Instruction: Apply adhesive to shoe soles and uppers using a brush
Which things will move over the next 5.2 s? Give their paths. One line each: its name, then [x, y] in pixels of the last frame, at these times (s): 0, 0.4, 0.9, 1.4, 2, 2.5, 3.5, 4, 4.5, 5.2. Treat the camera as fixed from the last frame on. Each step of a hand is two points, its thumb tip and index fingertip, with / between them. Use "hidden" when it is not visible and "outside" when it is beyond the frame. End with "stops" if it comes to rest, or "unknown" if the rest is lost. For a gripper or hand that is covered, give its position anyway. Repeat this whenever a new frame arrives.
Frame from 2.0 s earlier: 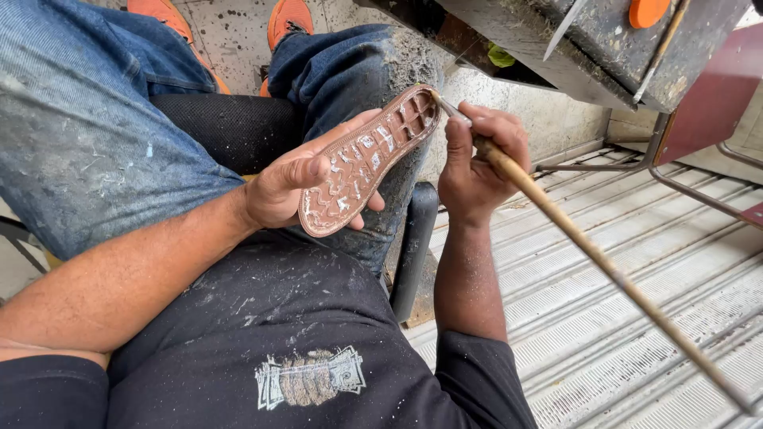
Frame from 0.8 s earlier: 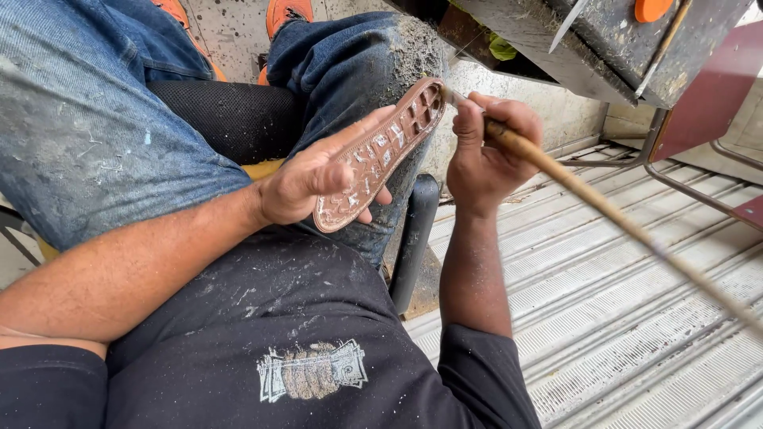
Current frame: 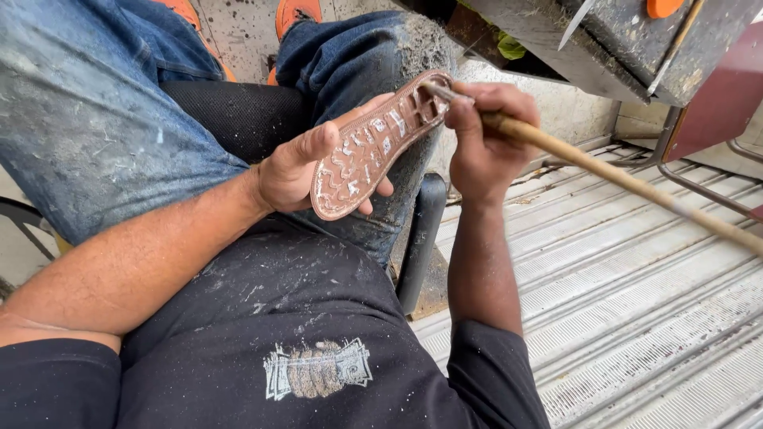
long wooden-handled brush: [602, 170] [563, 261] [590, 119] [606, 129] [585, 217] [627, 171] outside [698, 153] [515, 255] [539, 258]
brown rubber shoe sole: [379, 145] [376, 143] [386, 145] [385, 150] [376, 142] [380, 140] [392, 123] [383, 138] [381, 161] [380, 163]
left hand: [328, 132]/[394, 101] [324, 133]/[391, 101] [350, 169]/[392, 106] [353, 175]/[394, 110] [319, 112]/[400, 103] [335, 106]/[402, 99] [311, 111]/[394, 82] [320, 128]/[397, 101] [331, 149]/[396, 119] [310, 134]/[395, 120]
right hand: [459, 101]/[482, 103] [405, 151]/[412, 155] [458, 116]/[475, 117] [480, 97]/[499, 111] [436, 121]/[448, 132] [477, 94]/[495, 106] outside [679, 66]/[652, 90] [397, 171]/[415, 179] [421, 158]/[434, 164]

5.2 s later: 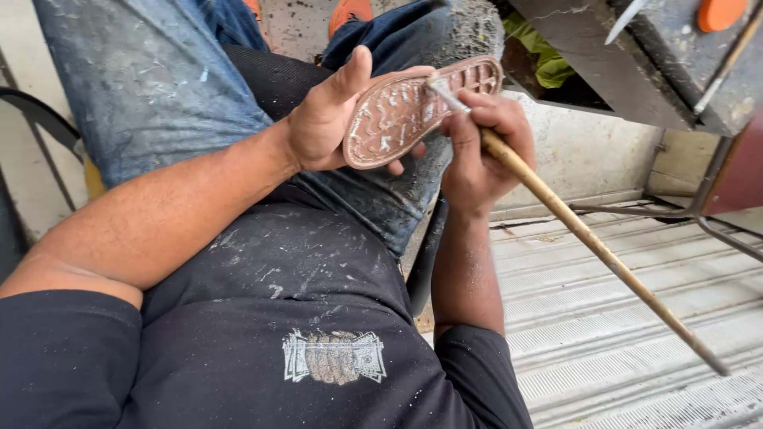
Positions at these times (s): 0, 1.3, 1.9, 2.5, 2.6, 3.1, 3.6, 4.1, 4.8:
long wooden-handled brush: [577, 226] [520, 255] [517, 235] [559, 215] [519, 224] [543, 262] [624, 188] [571, 228] outside
brown rubber shoe sole: [417, 111] [423, 106] [417, 109] [415, 110] [416, 111] [421, 109] [420, 107] [420, 105] [407, 69]
left hand: [356, 54]/[438, 78] [344, 50]/[429, 77] [343, 54]/[429, 76] [349, 53]/[430, 80] [351, 52]/[431, 80] [359, 41]/[446, 82] [352, 57]/[434, 75] [348, 46]/[433, 72] [300, 16]/[401, 23]
right hand: [460, 110]/[473, 116] [390, 152]/[399, 157] [432, 120]/[444, 126] [481, 117]/[495, 126] [432, 140]/[439, 140] [396, 150]/[406, 155] [511, 88]/[518, 100] [433, 132]/[443, 134] outside

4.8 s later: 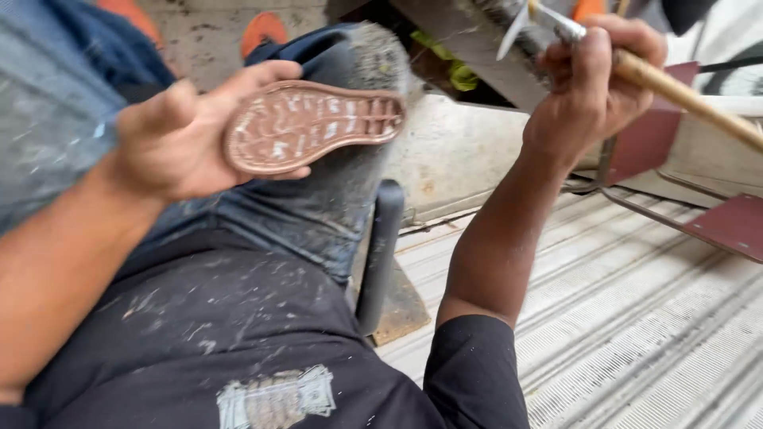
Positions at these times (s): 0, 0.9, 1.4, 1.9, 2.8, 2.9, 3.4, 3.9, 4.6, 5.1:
long wooden-handled brush: [674, 92] [650, 37] [523, 165] [528, 275] [543, 294] [542, 296] [530, 305] [533, 279] [533, 223] [536, 237]
brown rubber shoe sole: [312, 124] [324, 73] [326, 100] [326, 161] [320, 174] [310, 180] [300, 196] [298, 183] [310, 160] [318, 126]
left hand: [184, 98]/[301, 75] [299, 130]/[279, 8] [319, 169]/[308, 36] [301, 224]/[317, 89] [275, 213]/[316, 82] [260, 206]/[325, 89] [267, 145]/[335, 127] [274, 156]/[336, 111] [265, 147]/[315, 50] [298, 180]/[289, 62]
right hand: [598, 27]/[599, 35] outside/[599, 5] [370, 119]/[403, 106] [371, 178]/[402, 180] [406, 162]/[429, 175] [393, 170]/[424, 181] [355, 194]/[380, 197] [353, 156]/[391, 161] [364, 116]/[391, 130] [411, 128]/[425, 142]

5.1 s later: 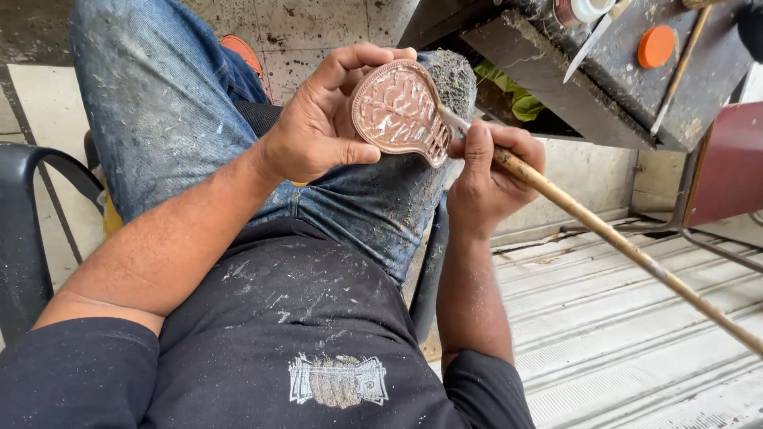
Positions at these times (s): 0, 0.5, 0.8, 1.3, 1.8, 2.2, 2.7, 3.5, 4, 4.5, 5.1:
long wooden-handled brush: [602, 230] [604, 204] [587, 189] [587, 195] [591, 111] [593, 137] [633, 170] outside [641, 120] [598, 191] [591, 192]
brown rubber shoe sole: [401, 113] [403, 112] [405, 148] [367, 153] [360, 137] [363, 142] [355, 129] [413, 112] [403, 123] [401, 128] [403, 131]
left hand: [378, 160]/[384, 59] [370, 155]/[395, 44] [367, 151]/[415, 70] [358, 78]/[422, 125] [355, 61]/[407, 123] [357, 62]/[419, 106] [350, 54]/[406, 98] [393, 93]/[435, 94] [396, 88]/[441, 103] [401, 83]/[432, 104] [401, 89]/[428, 99]
right hand: [479, 125]/[491, 138] [488, 109]/[506, 116] [457, 118]/[482, 119] [442, 116]/[462, 120] [430, 113]/[453, 118] [461, 83]/[480, 93] [451, 155]/[464, 137] outside [614, 84]/[588, 97] [459, 97]/[477, 101] [438, 128]/[453, 134]

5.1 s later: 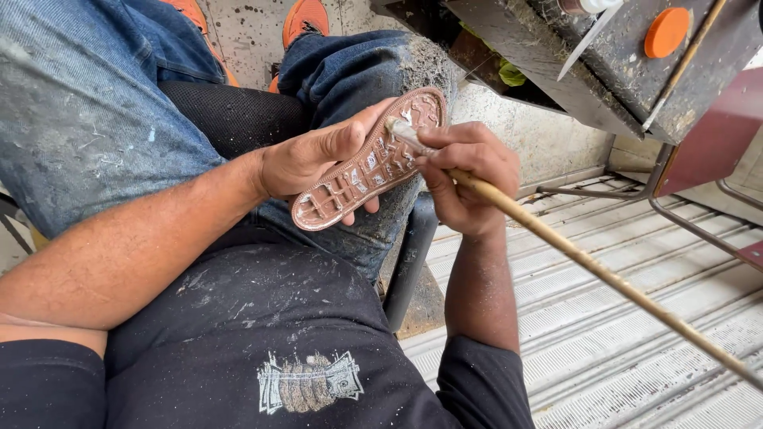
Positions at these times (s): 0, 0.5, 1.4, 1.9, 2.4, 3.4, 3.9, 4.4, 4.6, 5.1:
long wooden-handled brush: [578, 255] [591, 198] [583, 195] [537, 207] [549, 211] [539, 157] [541, 153] [545, 191] [694, 223] outside
brown rubber shoe sole: [374, 162] [385, 164] [365, 158] [370, 154] [372, 153] outside hidden hidden hidden hidden
brown rubber shoe sole: hidden hidden hidden hidden hidden hidden hidden hidden outside [351, 141]
left hand: [370, 131]/[405, 109] [375, 187]/[405, 106] [322, 90]/[410, 105] [332, 96]/[417, 104] [334, 114]/[406, 102] outside unknown
right hand: [415, 158]/[432, 165] [469, 142]/[482, 153] [445, 126]/[467, 129] [418, 167]/[424, 174] [408, 172]/[424, 184] [421, 172]/[433, 162] [428, 164]/[437, 157] [458, 162]/[471, 155] [586, 131]/[600, 115] outside

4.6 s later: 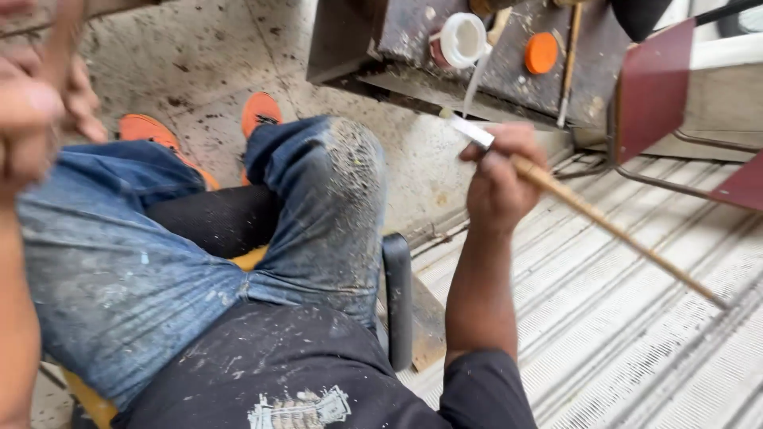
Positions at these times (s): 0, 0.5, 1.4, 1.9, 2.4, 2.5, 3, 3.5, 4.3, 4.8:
long wooden-handled brush: [582, 207] [639, 54] [560, 192] [463, 276] [478, 279] [482, 281] [496, 298] [473, 300] [471, 290] [483, 287]
brown rubber shoe sole: [60, 45] [298, 221] [323, 234] [321, 248] [323, 248] [322, 248] [324, 247] stops
left hand: [57, 97]/[51, 26] [281, 269]/[305, 198] [272, 238]/[315, 227] [262, 244]/[344, 210] [260, 242]/[343, 209] [258, 242]/[342, 207] [258, 243]/[341, 205] [264, 236]/[346, 205] [263, 234]/[343, 201] [268, 244]/[345, 200]
right hand: [481, 157]/[484, 144] [488, 42]/[492, 32] [538, 151]/[504, 154] [348, 249]/[365, 247] [351, 235]/[363, 234] [358, 225]/[371, 225] [370, 213]/[381, 217] [340, 256]/[352, 260] [350, 235]/[361, 240] [368, 217]/[379, 221]

